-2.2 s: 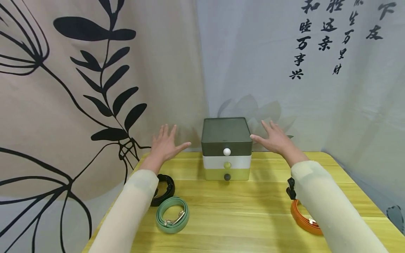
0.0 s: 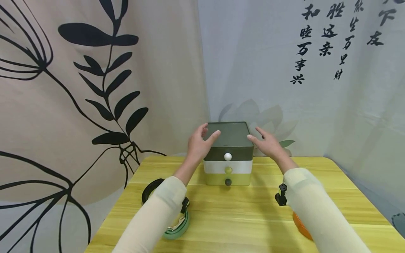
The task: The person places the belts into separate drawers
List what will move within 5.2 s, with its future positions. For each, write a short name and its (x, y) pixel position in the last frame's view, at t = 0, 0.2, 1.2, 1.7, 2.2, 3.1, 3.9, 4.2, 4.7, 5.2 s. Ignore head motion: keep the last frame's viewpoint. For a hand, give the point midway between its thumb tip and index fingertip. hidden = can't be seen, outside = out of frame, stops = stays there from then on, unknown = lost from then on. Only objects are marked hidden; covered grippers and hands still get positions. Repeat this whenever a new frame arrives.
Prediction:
left hand: (210, 127) (210, 130) (216, 143) (219, 151) (221, 154) (224, 157) stops

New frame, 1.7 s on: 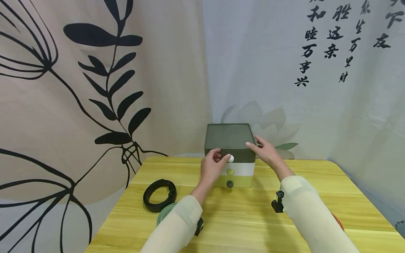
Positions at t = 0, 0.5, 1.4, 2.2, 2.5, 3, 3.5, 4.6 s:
left hand: (221, 152) (224, 156) (226, 159) (228, 157) (228, 157) (228, 158) (229, 160) (230, 168)

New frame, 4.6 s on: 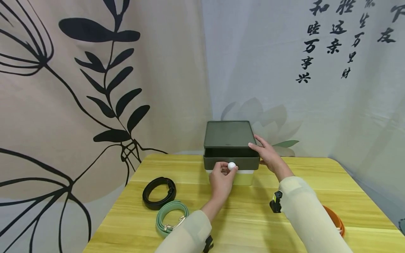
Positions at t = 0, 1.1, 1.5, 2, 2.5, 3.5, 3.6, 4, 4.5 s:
dark green drawer with white knob: (231, 161) (232, 167) (232, 169) stops
left hand: (230, 166) (231, 176) (231, 178) (232, 180) (228, 180) (204, 165) (200, 161) (181, 152) (158, 151)

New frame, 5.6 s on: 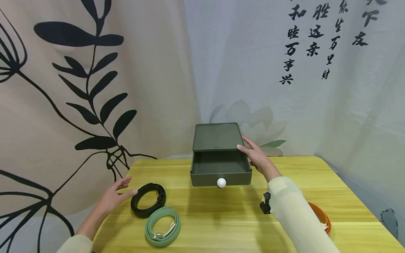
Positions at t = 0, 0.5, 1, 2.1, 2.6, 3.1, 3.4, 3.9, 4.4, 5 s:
coiled black belt: (149, 200) (149, 200) (149, 200) (148, 200) (148, 200) (148, 198) (147, 197) (144, 191) (145, 182) (149, 170)
left hand: (131, 184) (135, 194) (135, 200) (136, 209) (136, 211) (138, 208) (137, 205) (134, 199) (134, 190) (136, 178)

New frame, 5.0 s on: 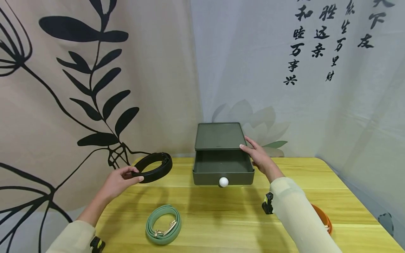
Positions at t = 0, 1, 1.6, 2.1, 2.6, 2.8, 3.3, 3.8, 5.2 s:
coiled black belt: (152, 167) (187, 151) (207, 155) (214, 159) (218, 162) (219, 162) (221, 162) stops
left hand: (137, 176) (169, 158) (189, 159) (197, 162) (201, 164) (203, 164) (207, 163) (210, 164) (205, 158)

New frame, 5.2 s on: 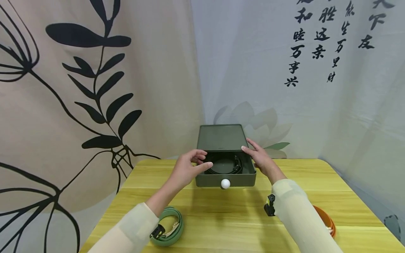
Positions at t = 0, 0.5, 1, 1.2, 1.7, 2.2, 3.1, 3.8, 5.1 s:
dark green drawer with white knob: (225, 176) (225, 176) (225, 176) (225, 176) (225, 176) (225, 176) (225, 172) (223, 167) (223, 161)
left hand: (206, 159) (210, 171) (215, 180) (217, 183) (220, 184) (222, 185) (222, 178) (221, 172) (219, 165)

